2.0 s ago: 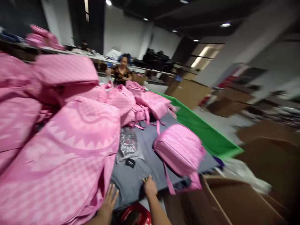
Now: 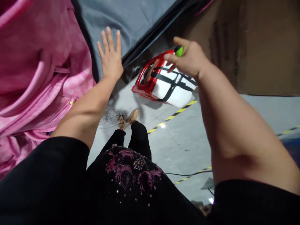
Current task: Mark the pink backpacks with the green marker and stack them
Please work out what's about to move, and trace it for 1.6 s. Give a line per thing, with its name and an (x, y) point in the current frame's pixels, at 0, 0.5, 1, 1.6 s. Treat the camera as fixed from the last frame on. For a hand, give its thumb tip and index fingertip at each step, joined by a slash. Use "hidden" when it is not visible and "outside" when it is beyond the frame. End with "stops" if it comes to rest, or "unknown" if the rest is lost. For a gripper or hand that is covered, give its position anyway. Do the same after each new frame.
green marker: (179, 51) (166, 107) (156, 110) (160, 128)
red stool with white padded seat: (164, 80) (168, 78) (168, 79) (170, 87)
left hand: (134, 60)/(120, 29) (128, 62)/(116, 34) (117, 64)/(116, 35) (135, 67)/(117, 41)
right hand: (164, 56)/(176, 37) (156, 109)/(160, 100) (150, 113)/(152, 103) (155, 128)/(158, 121)

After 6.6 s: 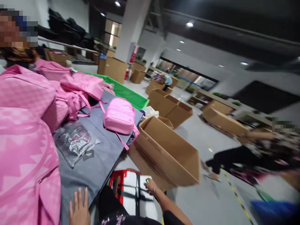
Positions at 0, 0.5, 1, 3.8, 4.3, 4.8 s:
green marker: hidden (120, 134) hidden (143, 138) (134, 155) (131, 148)
pink patterned backpack: (26, 166) (26, 166) (26, 166) (54, 159) (112, 168) (113, 167)
pink patterned backpack: (120, 116) (120, 116) (126, 120) (130, 114) stops

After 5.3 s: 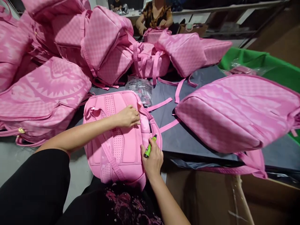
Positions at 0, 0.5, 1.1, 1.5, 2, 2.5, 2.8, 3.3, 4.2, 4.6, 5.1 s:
green marker: (150, 147) (152, 146) (148, 126) (146, 127) (144, 128) (143, 140) (150, 158) (147, 159) (148, 141) stops
pink patterned backpack: (120, 137) (119, 133) (114, 130) (114, 130) (114, 131) (115, 137) (121, 151) (141, 167) (140, 160) (140, 156) (137, 154)
left hand: (140, 123)/(134, 121) (133, 119)/(128, 112) (133, 129)/(130, 125) (133, 129)/(130, 124) (133, 129)/(129, 124) (125, 124)/(123, 118) (132, 142)/(126, 136) (133, 131)/(143, 110) (138, 129)/(152, 115) (136, 126)/(147, 112) (135, 125)/(145, 113)
right hand: (143, 145)/(149, 139) (146, 145)/(151, 138) (139, 124)/(139, 125) (137, 125)/(138, 126) (136, 126)/(137, 126) (137, 137)/(136, 128) (136, 151)/(130, 143) (137, 154)/(135, 149) (142, 142)/(141, 141) (143, 142)/(138, 139) (142, 141)/(136, 138)

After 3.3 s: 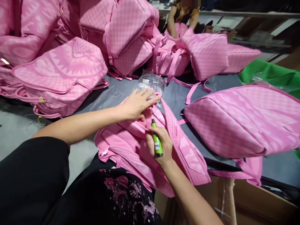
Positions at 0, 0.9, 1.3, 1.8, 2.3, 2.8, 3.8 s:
green marker: (157, 139) (158, 127) (156, 127) (156, 128) (152, 126) (152, 126) (140, 125)
pink patterned backpack: (148, 147) (147, 143) (146, 141) (143, 138) (144, 139) (142, 140) (150, 146)
left hand: (144, 117)/(160, 99) (149, 117)/(167, 105) (148, 114)/(161, 102) (147, 113)/(158, 103) (146, 113)/(157, 101) (145, 111)/(154, 100) (123, 117)/(140, 100)
right hand: (147, 135)/(147, 130) (152, 126)/(151, 127) (152, 128)/(147, 126) (151, 128)/(146, 125) (149, 126)/(144, 123) (147, 125)/(143, 123) (135, 124)/(133, 121)

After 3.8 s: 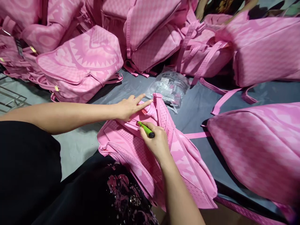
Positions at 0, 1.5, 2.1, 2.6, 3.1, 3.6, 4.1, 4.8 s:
green marker: (146, 129) (137, 125) (134, 122) (136, 122) (138, 123) (188, 104) hidden hidden
pink patterned backpack: (155, 155) (154, 149) (147, 145) (147, 143) (147, 144) (146, 142) (146, 137) (142, 141)
small black tag: hidden hidden hidden hidden hidden hidden (162, 105) (181, 101)
left hand: (129, 117)/(152, 101) (126, 113)/(145, 96) (127, 113)/(145, 98) (127, 113)/(145, 98) (127, 113)/(145, 98) stops
right hand: (141, 128)/(139, 124) (132, 122)/(130, 119) (130, 121)/(129, 118) (130, 121)/(129, 118) (130, 120)/(130, 118) (181, 103)/(174, 99) (164, 109)/(162, 108) (184, 101)/(183, 101)

